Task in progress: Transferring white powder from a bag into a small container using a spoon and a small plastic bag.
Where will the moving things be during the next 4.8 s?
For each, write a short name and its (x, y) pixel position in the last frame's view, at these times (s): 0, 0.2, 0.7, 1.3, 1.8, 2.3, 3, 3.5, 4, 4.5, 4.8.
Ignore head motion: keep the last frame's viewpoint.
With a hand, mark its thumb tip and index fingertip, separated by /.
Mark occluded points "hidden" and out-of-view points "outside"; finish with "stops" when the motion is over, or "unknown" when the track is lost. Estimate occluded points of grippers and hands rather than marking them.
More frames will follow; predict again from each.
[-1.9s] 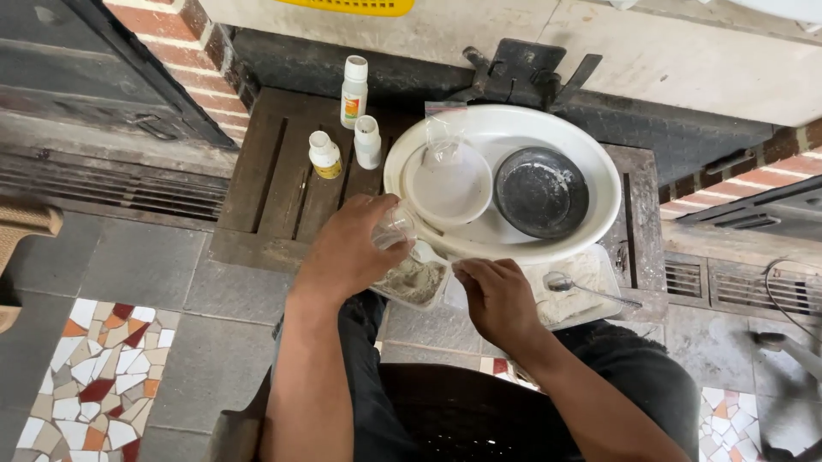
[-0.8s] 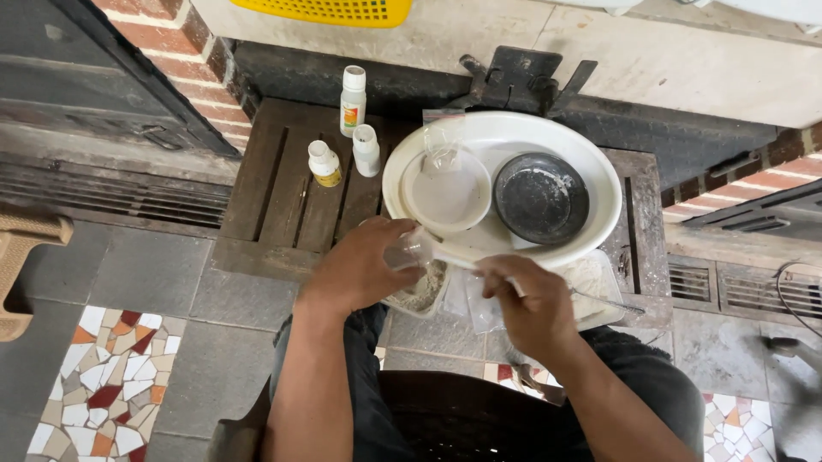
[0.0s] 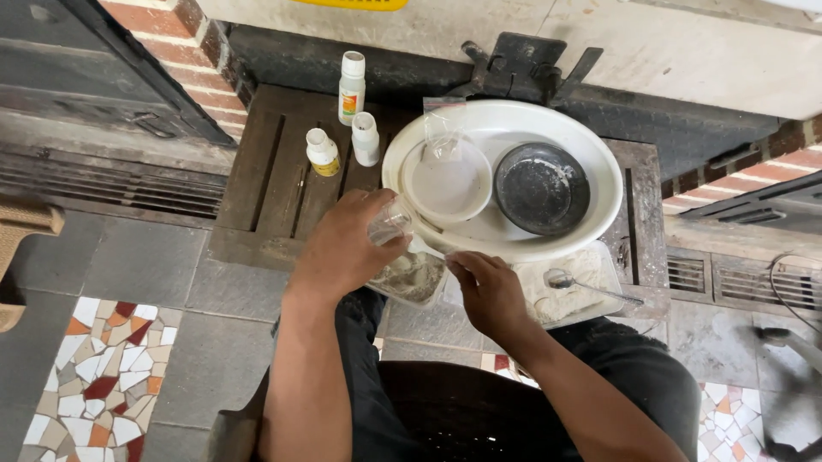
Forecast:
small clear zip bag of powder: (389, 223) (391, 223) (381, 219) (409, 238) (384, 215) stops
white plastic spoon: (441, 255) (439, 256) (464, 257) (473, 258) (419, 260) (421, 266) (439, 267) (445, 275) (448, 268) (452, 267) (460, 261)
left hand: (403, 237)/(393, 191) (405, 237)/(394, 191) (398, 233)/(382, 191) (428, 254)/(415, 207) (399, 229)/(389, 189) stops
right hand: (450, 262)/(449, 258) (447, 263)/(447, 260) (493, 258)/(481, 255) (493, 276)/(485, 270) (431, 272)/(429, 267) (430, 279)/(424, 279) (450, 288)/(442, 286) (456, 294)/(448, 291) (459, 280)/(454, 277) (467, 269)/(462, 274) (484, 260)/(471, 264)

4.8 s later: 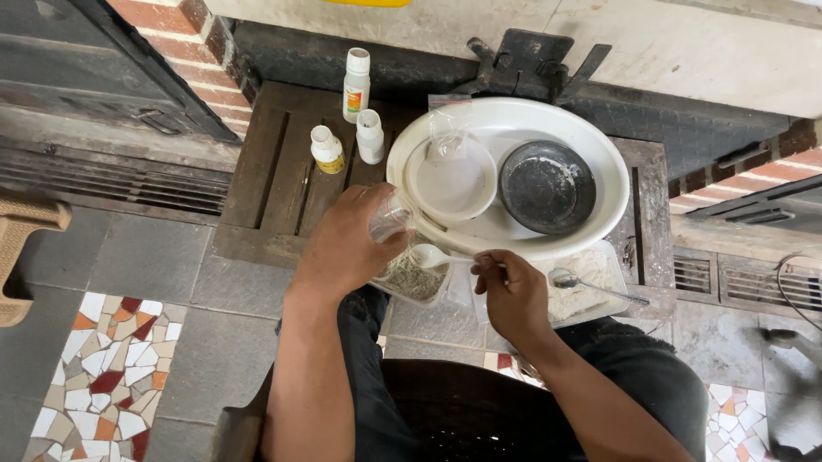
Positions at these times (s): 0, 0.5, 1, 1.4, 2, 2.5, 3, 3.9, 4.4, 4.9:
small clear zip bag of powder: (389, 219) (399, 226) (407, 233) (390, 217) (394, 220) (388, 219) (404, 230) (390, 216) stops
white plastic spoon: (464, 261) (509, 246) (482, 260) (438, 266) (447, 264) (460, 258) (499, 241) (425, 274) (437, 261) (433, 263)
left hand: (404, 234)/(393, 187) (417, 244)/(404, 195) (428, 257)/(420, 203) (403, 233)/(395, 190) (407, 239)/(397, 189) (402, 234)/(390, 188) (416, 246)/(406, 199) (403, 233)/(395, 188) stops
right hand: (488, 260)/(475, 264) (563, 249)/(543, 252) (506, 288)/(498, 286) (451, 268)/(451, 269) (458, 269)/(454, 268) (481, 259)/(471, 260) (545, 246)/(527, 247) (437, 277)/(437, 278) (446, 268)/(445, 267) (443, 268)/(440, 267)

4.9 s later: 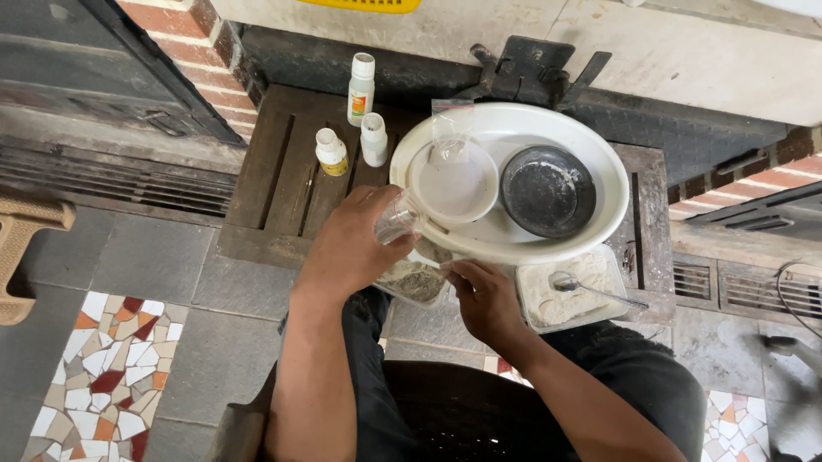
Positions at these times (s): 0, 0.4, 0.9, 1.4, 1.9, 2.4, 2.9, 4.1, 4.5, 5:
small clear zip bag of powder: (398, 219) (380, 210) (412, 233) (400, 225) (418, 205) (490, 244) (511, 244) (544, 219) (570, 206) (534, 223)
white plastic spoon: (435, 264) (456, 259) (499, 243) (490, 260) (431, 275) stops
left hand: (408, 238)/(401, 188) (392, 229)/(382, 187) (429, 257)/(423, 206) (415, 244)/(411, 201) (449, 234)/(424, 183) (508, 260)/(490, 217) (509, 279)/(491, 222) (517, 290)/(472, 195) stops
right hand: (445, 270)/(442, 269) (490, 258)/(475, 259) (542, 247)/(526, 244) (536, 279)/(523, 278) (457, 303)/(463, 262) (493, 270)/(498, 251) (541, 257)/(545, 267) (566, 217)/(564, 223) (596, 212)/(594, 218) (550, 224)/(548, 226)

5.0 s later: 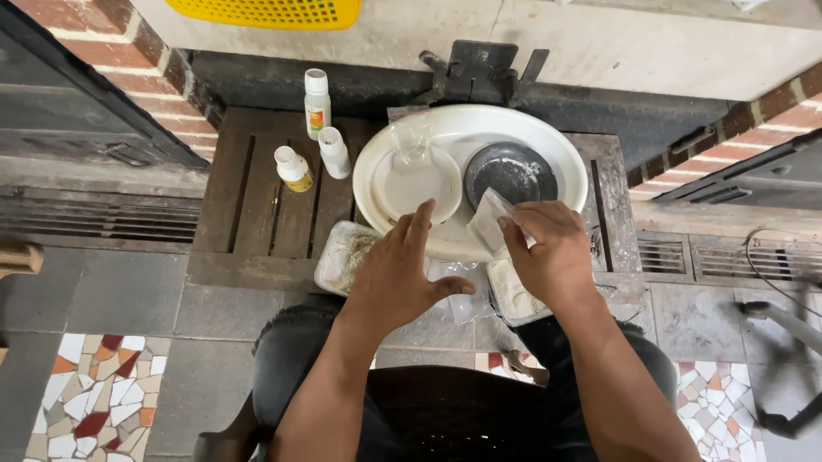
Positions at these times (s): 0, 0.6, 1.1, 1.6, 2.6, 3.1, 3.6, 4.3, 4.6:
small clear zip bag of powder: (493, 219) (478, 238) (472, 246) (469, 255) (461, 259) (373, 215) (354, 207) stops
left hand: (480, 289)/(432, 201) (488, 297)/(437, 206) (497, 273)/(460, 214) (500, 293)/(477, 220) (490, 288)/(480, 226) (396, 241)/(372, 184) (383, 230)/(348, 171) (392, 227)/(353, 168) (384, 228)/(348, 172)
right hand: (508, 218)/(507, 221) (489, 235)/(489, 240) (478, 252)/(488, 258) (470, 279)/(483, 264) (465, 293)/(472, 269) (435, 326)/(446, 274) (431, 312)/(428, 282) (400, 290)/(395, 282) (415, 278)/(409, 273)

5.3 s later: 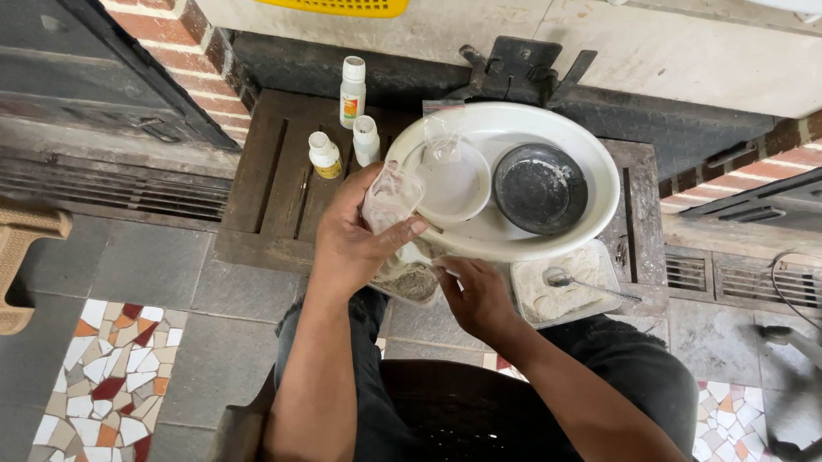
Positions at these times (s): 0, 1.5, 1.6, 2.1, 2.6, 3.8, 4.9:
small clear zip bag of powder: (392, 199) (375, 194) (383, 195) (427, 241) (406, 224) (391, 201) (391, 202)
white plastic spoon: (430, 262) (491, 258) (509, 253) (525, 252) (512, 269) (405, 273) (437, 267)
left hand: (425, 222)/(391, 161) (414, 215)/(376, 164) (422, 217)/(387, 166) (452, 277)/(445, 211) (432, 258)/(433, 201) (419, 223)/(392, 172) (416, 223)/(391, 171)
right hand: (437, 270)/(435, 263) (512, 254)/(503, 250) (544, 250)/(540, 248) (566, 260)/(559, 253) (531, 300)/(538, 293) (413, 285)/(408, 278) (441, 277)/(439, 275)

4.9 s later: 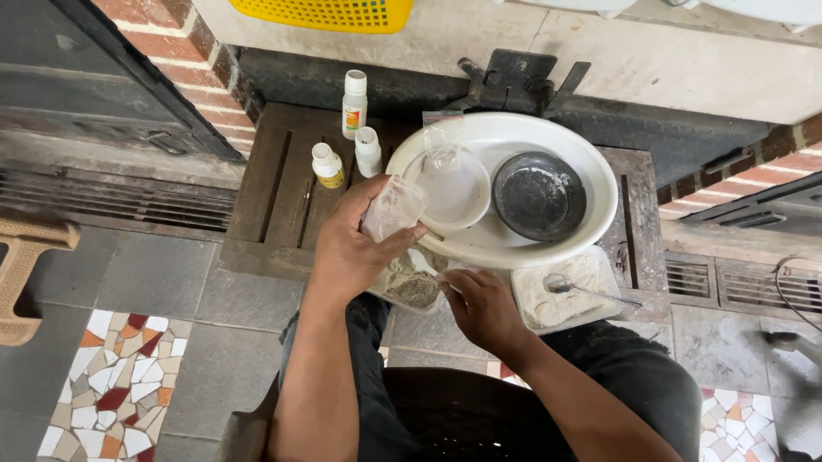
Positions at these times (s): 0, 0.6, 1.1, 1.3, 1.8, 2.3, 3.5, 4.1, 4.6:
small clear zip bag of powder: (392, 210) (389, 209) (414, 227) (427, 244) (386, 207) (397, 213) (397, 214) (387, 208) (430, 243)
white plastic spoon: (438, 275) (449, 270) (524, 251) (500, 258) (469, 269) (440, 278) (435, 274) (489, 269) (488, 263)
left hand: (416, 231)/(391, 181) (417, 229)/(389, 180) (436, 254)/(425, 198) (450, 271)/(446, 217) (407, 229)/(387, 181) (416, 234)/(400, 187) (415, 234)/(401, 184) (412, 227)/(388, 178) (451, 271)/(448, 215)
right hand: (442, 284)/(440, 282) (466, 273)/(460, 271) (572, 262)/(559, 259) (520, 270)/(516, 265) (486, 287)/(481, 282) (445, 294)/(444, 296) (443, 286)/(439, 284) (515, 282)/(505, 274) (511, 282)/(501, 276)

